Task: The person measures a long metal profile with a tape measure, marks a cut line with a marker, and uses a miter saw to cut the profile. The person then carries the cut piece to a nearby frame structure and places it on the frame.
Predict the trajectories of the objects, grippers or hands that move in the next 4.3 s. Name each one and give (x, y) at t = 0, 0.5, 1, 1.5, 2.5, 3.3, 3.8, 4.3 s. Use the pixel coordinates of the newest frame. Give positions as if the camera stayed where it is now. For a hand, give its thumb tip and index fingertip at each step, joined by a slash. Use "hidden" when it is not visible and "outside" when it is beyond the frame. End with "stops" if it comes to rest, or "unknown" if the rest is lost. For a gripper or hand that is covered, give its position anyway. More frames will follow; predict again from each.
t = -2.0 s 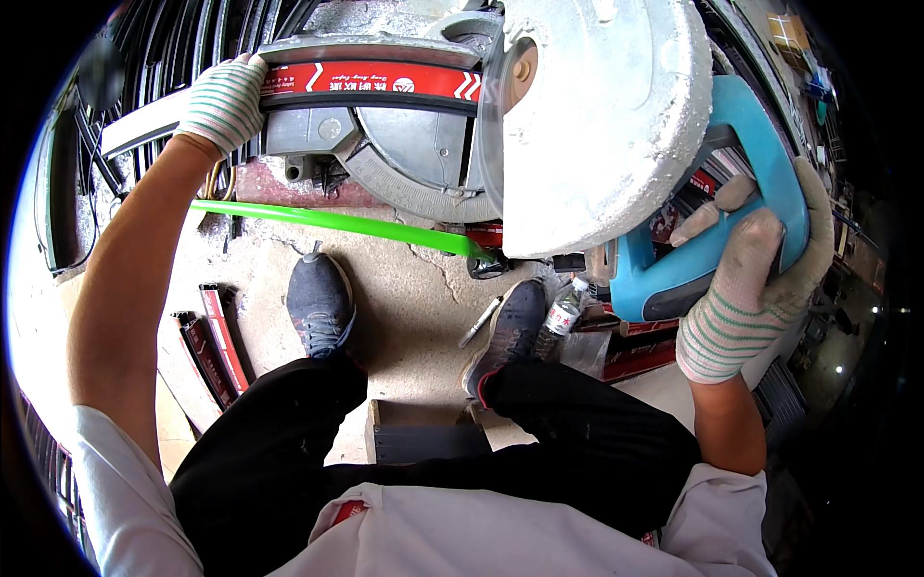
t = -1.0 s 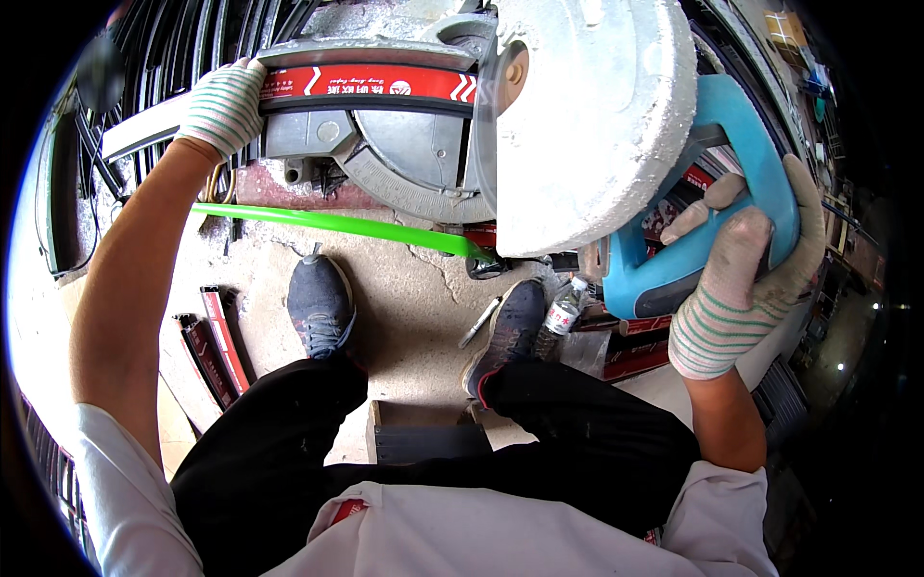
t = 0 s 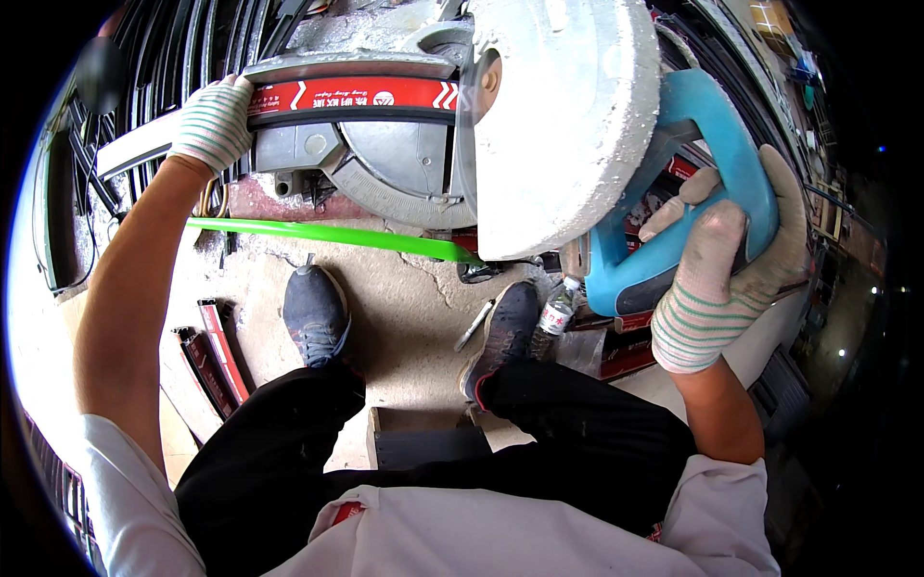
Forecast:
red and black metal profile: (267, 105) (265, 106) (263, 104) (257, 101) (259, 101) (264, 105) (251, 123) (199, 213)
miter saw head with blue handle: (618, 147) (591, 155) (573, 148) (560, 154) (554, 163) (659, 118) hidden hidden
left hand: (235, 112)/(242, 91) (229, 119)/(236, 95) (228, 114)/(237, 90) (232, 113)/(237, 91) (233, 116)/(239, 93) (242, 115)/(247, 91) (232, 135)/(230, 112) (183, 212)/(180, 205)
right hand: (716, 206)/(770, 147) (692, 207)/(751, 162) (668, 210)/(750, 172) (642, 224)/(720, 184) (601, 255)/(683, 209) unknown

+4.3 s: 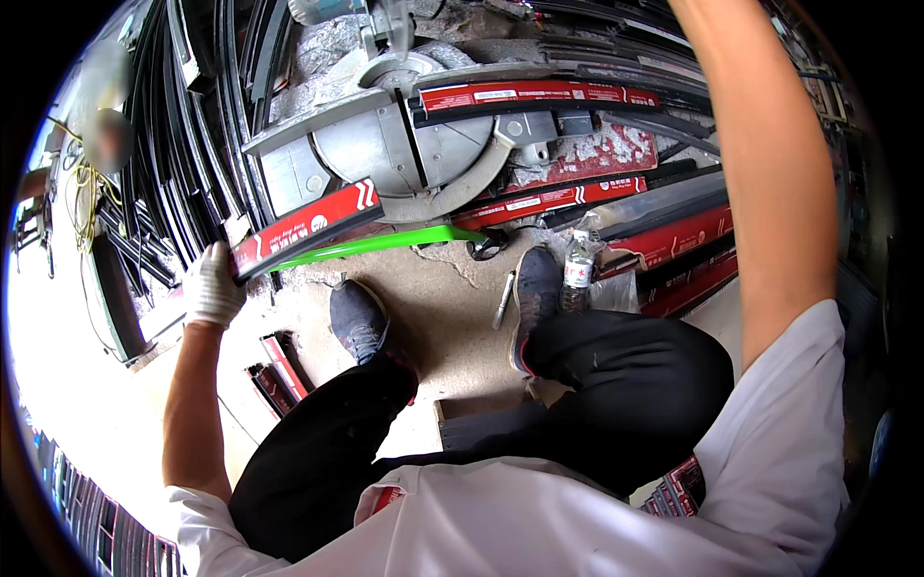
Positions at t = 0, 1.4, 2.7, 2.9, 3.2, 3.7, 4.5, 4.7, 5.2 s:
red and black metal profile: (245, 260) (291, 358) (297, 352) (257, 477) outside hidden hidden hidden hidden
tape measure with green blade: (487, 245) (472, 261) (495, 363) (465, 519) outside hidden hidden hidden hidden
left hand: (232, 262)/(229, 257) (264, 360)/(274, 364) (297, 377)/(283, 356) (268, 490)/(249, 477) outside unknown

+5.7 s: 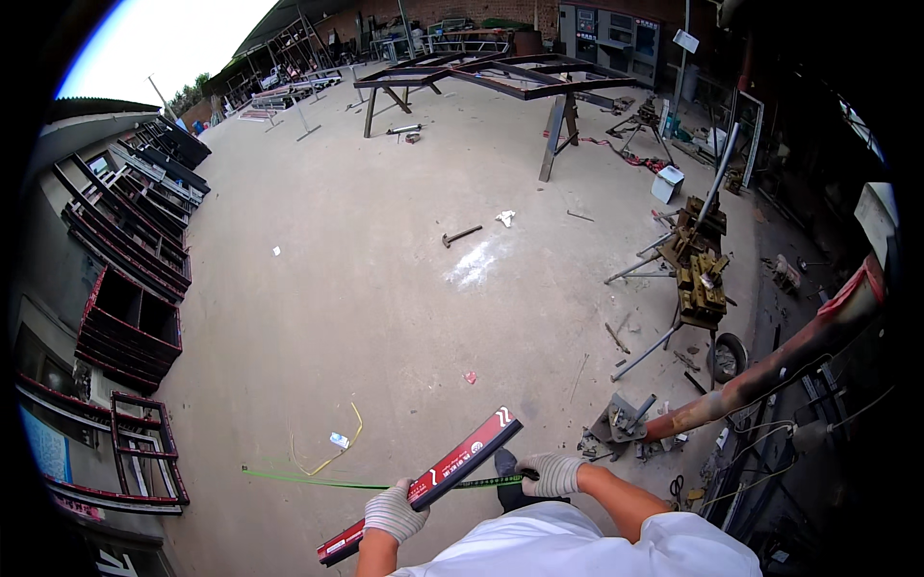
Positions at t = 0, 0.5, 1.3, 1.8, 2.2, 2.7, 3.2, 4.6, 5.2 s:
red and black metal profile: (422, 493) (358, 331) (322, 205) (325, 168) (329, 137) (327, 125) (324, 115) (333, 87) (343, 81)
tape measure with green blade: (528, 475) (438, 303) (368, 191) (355, 155) (354, 134) (350, 119) (344, 114) (359, 88) (365, 86)
left hand: (425, 508)/(412, 489) (359, 338)/(352, 329) (321, 205)/(319, 206) (325, 167)/(323, 170) (328, 137)/(328, 138) (327, 125)/(325, 127) (324, 114)/(324, 116) (334, 87)/(336, 87) (343, 81)/(345, 81)
right hand: (527, 483)/(523, 471) (437, 307)/(439, 307) (365, 188)/(369, 195) (353, 153)/(356, 159) (352, 132)/(355, 137) (348, 117)/(349, 122) (342, 113)/(343, 117) (361, 85)/(362, 87) (368, 82)/(369, 84)

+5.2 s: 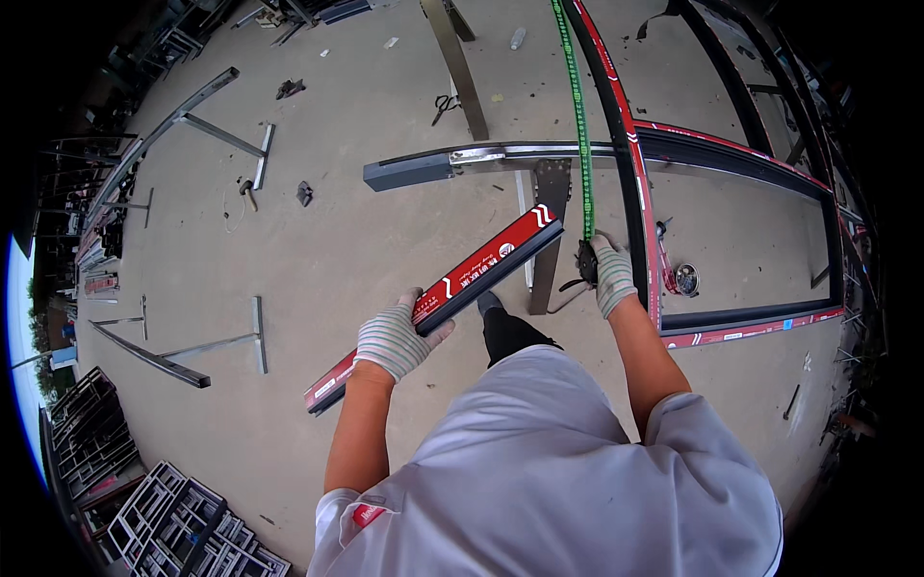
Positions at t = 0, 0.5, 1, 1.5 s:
red and black metal profile: (426, 310) (337, 193) (293, 118) (332, 62)
tape measure with green blade: (588, 261) (510, 184) (437, 165) (377, 111)
left hand: (447, 326)/(410, 286) (354, 204)/(336, 182) (298, 129)/(301, 110) (341, 69)/(345, 60)
right hand: (595, 231)/(589, 229) (517, 157)/(515, 157) (450, 142)/(454, 145) (382, 100)/(386, 100)

